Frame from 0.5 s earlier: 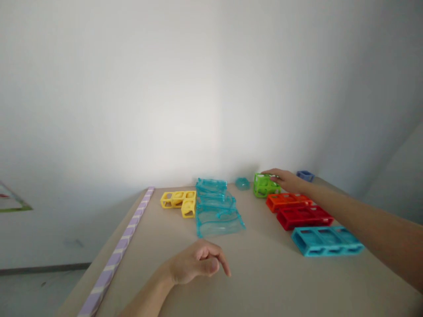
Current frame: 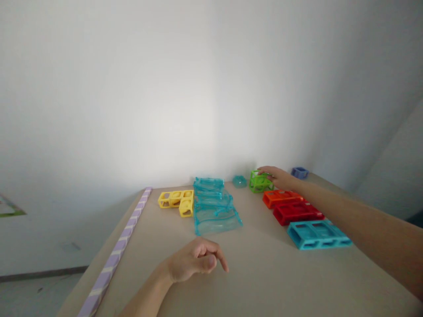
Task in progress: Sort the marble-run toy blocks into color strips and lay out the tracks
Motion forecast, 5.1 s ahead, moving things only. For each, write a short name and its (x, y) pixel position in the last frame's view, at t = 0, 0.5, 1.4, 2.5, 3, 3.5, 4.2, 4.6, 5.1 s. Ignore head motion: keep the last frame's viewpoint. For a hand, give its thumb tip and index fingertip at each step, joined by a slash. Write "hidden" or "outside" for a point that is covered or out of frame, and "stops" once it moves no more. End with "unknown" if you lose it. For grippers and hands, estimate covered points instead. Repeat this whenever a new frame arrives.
yellow cube block: (165, 200) (165, 200) (165, 200) (161, 204) (164, 199) (207, 228) (212, 223) (205, 234) (194, 213)
yellow cube block: (176, 198) (176, 198) (176, 198) (172, 200) (173, 197) (220, 232) (228, 228) (225, 235) (216, 234)
yellow cube block: (186, 207) (186, 207) (186, 207) (181, 211) (160, 213) (209, 269) (214, 263) (213, 278) (210, 258)
yellow cube block: (188, 195) (188, 195) (188, 195) (188, 203) (175, 205) (230, 260) (233, 260) (233, 268) (229, 243)
left hand: (215, 261)/(228, 271) (196, 214)/(198, 224) (180, 210)/(176, 202) (175, 212)/(174, 210) (156, 212)/(160, 204) (193, 242)/(194, 242) (198, 226)/(191, 205) (191, 208)/(204, 208) (184, 209)/(188, 207)
right hand: (270, 178)/(259, 176) (254, 202)/(244, 195) (206, 231)/(209, 220) (212, 233)/(206, 231) (211, 236)/(202, 234) (216, 242)/(210, 221) (222, 233)/(218, 225) (220, 240)/(215, 229) (216, 252)/(216, 241)

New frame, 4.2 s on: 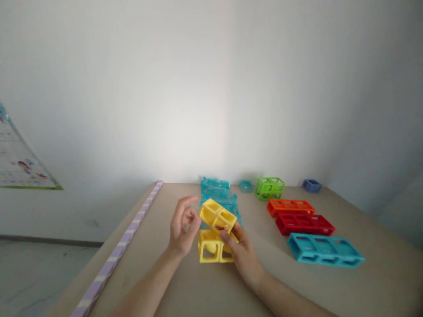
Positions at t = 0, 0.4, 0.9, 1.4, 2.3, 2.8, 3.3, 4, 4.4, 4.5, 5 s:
yellow cube block: (210, 213) (203, 219) (196, 207) (201, 206) (211, 212) (208, 225) (203, 218) (209, 221) (198, 218) (206, 228) (209, 226)
yellow cube block: (225, 223) (221, 227) (213, 229) (214, 225) (224, 227) (224, 231) (221, 220) (227, 224) (219, 215) (227, 231) (229, 232)
yellow cube block: (210, 248) (207, 257) (205, 249) (209, 238) (212, 255) (212, 255) (212, 255) (212, 257) (207, 250) (203, 257) (204, 256)
yellow cube block: (227, 251) (225, 256) (225, 239) (226, 235) (226, 247) (227, 250) (227, 250) (229, 255) (224, 248) (221, 253) (224, 259)
left hand: (201, 220)/(196, 200) (196, 203)/(208, 205) (190, 203)/(193, 202) (199, 206)/(203, 200) (202, 212)/(203, 202) (213, 218)/(216, 212) (209, 216)/(201, 216) (219, 229)/(203, 229) (202, 211)/(199, 220) (209, 219)/(208, 224) (219, 223)/(217, 225)
right hand: (221, 230)/(219, 223) (219, 235)/(215, 226) (214, 246)/(215, 237) (221, 240)/(220, 233) (213, 247)/(215, 220) (220, 243)/(218, 221) (219, 235)/(216, 226) (222, 232)/(223, 225) (213, 262)/(212, 233) (210, 263)/(209, 235) (216, 249)/(215, 228)

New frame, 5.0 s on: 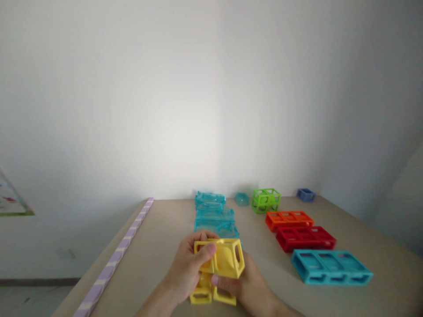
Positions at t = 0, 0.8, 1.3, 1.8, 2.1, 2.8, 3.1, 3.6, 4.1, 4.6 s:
yellow cube block: (206, 255) (197, 240) (197, 235) (202, 234) (206, 234) (211, 244) (213, 242) (183, 220) (180, 223) (199, 236)
yellow cube block: (229, 258) (215, 231) (211, 221) (214, 218) (216, 217) (228, 228) (229, 228) (196, 205) (194, 211) (216, 226)
yellow cube block: (201, 290) (202, 284) (202, 284) (202, 284) (202, 284) (202, 284) (202, 284) (202, 284) (223, 258) (233, 243)
yellow cube block: (225, 292) (223, 256) (228, 250) (224, 254) (228, 253) (226, 264) (226, 264) (200, 234) (193, 241) (210, 260)
left hand: (216, 245)/(214, 247) (202, 228)/(203, 234) (193, 221)/(199, 228) unknown
right hand: (214, 279)/(212, 251) (227, 259)/(230, 229) (235, 248)/(233, 230) (219, 271)/(222, 245) (220, 268)/(230, 230) (220, 260)/(218, 238) (221, 258)/(218, 239) (210, 293)/(212, 244) (225, 255)/(222, 247) (226, 246)/(233, 239)

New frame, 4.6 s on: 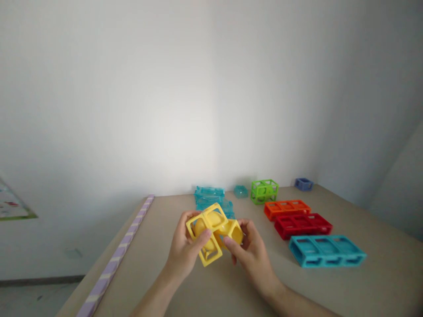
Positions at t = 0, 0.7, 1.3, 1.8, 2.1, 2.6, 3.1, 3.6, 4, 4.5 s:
yellow cube block: (198, 228) (198, 230) (198, 228) (197, 232) (196, 230) (195, 229) (194, 229) (213, 224) (203, 246) (202, 246)
yellow cube block: (215, 217) (215, 218) (216, 218) (215, 220) (214, 218) (211, 217) (212, 218) (234, 235) (222, 246) (222, 246)
yellow cube block: (231, 233) (227, 234) (224, 239) (225, 242) (224, 240) (223, 235) (223, 238) (225, 259) (223, 272) (223, 269)
yellow cube block: (210, 250) (209, 250) (208, 250) (208, 255) (207, 253) (207, 249) (206, 253) (204, 248) (203, 272) (203, 270)
left hand: (209, 228)/(200, 215) (214, 235)/(199, 216) (210, 227)/(199, 218) (213, 230)/(203, 213) (211, 227)/(204, 214) (209, 224)/(201, 214) (210, 228)/(201, 214) (208, 232)/(208, 218) (211, 235)/(212, 240) (210, 237)/(206, 246)
right hand: (225, 237)/(232, 229) (232, 230)/(229, 229) (232, 232)/(227, 231) (230, 235)/(228, 232) (226, 238)/(230, 235) (224, 246)/(224, 243) (223, 245)/(228, 217) (237, 236)/(235, 222) (218, 263)/(214, 237) (218, 267)/(211, 235)

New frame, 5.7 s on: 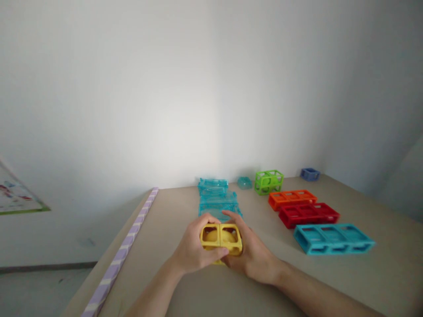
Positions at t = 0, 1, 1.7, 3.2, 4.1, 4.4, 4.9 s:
yellow cube block: (211, 235) (216, 214) (209, 218) (205, 223) (206, 229) (211, 234) (254, 190)
yellow cube block: (231, 236) (235, 214) (227, 215) (224, 219) (226, 225) (231, 235) (278, 197)
yellow cube block: (229, 252) (236, 237) (231, 239) (228, 242) (230, 248) (233, 260) (270, 218)
yellow cube block: (213, 254) (216, 236) (213, 241) (209, 245) (211, 251) (213, 260) (247, 208)
left hand: (227, 252)/(221, 230) (221, 224)/(218, 211) (223, 227)/(215, 211) (216, 225)/(210, 214) (217, 223)/(214, 217) (224, 230)/(221, 222) (212, 223)/(218, 212)
right hand: (223, 258)/(223, 213) (240, 215)/(240, 204) (230, 227)/(229, 208) (224, 234)/(223, 215) (227, 233)/(227, 210) (230, 236)/(224, 219) (280, 192)/(275, 180)

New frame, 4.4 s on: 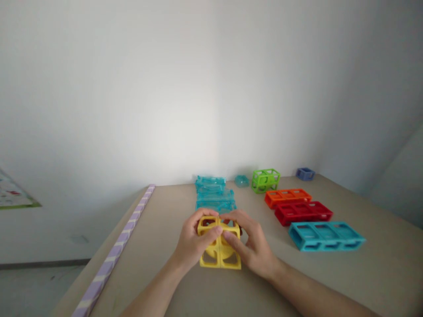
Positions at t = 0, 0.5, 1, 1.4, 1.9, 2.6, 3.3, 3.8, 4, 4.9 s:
yellow cube block: (209, 229) (252, 186) (281, 175) (290, 172) (285, 173) stops
yellow cube block: (229, 230) (276, 194) (294, 178) (299, 173) stops
yellow cube block: (230, 255) (268, 214) (290, 190) (297, 183) stops
yellow cube block: (210, 255) (245, 204) (278, 187) (288, 181) stops
small translucent teal track piece: (242, 180) (242, 180) (242, 180) (242, 180) (242, 180) (238, 181) (219, 204) (216, 207) (217, 206) (213, 210)
left hand: (221, 226)/(218, 219) (209, 220)/(215, 209) (218, 225)/(221, 213) (220, 225)/(221, 214) (221, 226)/(222, 215) (223, 227)/(225, 221) (217, 218)/(219, 210) (210, 211)/(210, 215) (203, 207)/(205, 210) (214, 215)/(211, 214)
right hand: (226, 232)/(221, 216) (277, 189)/(272, 178) unknown

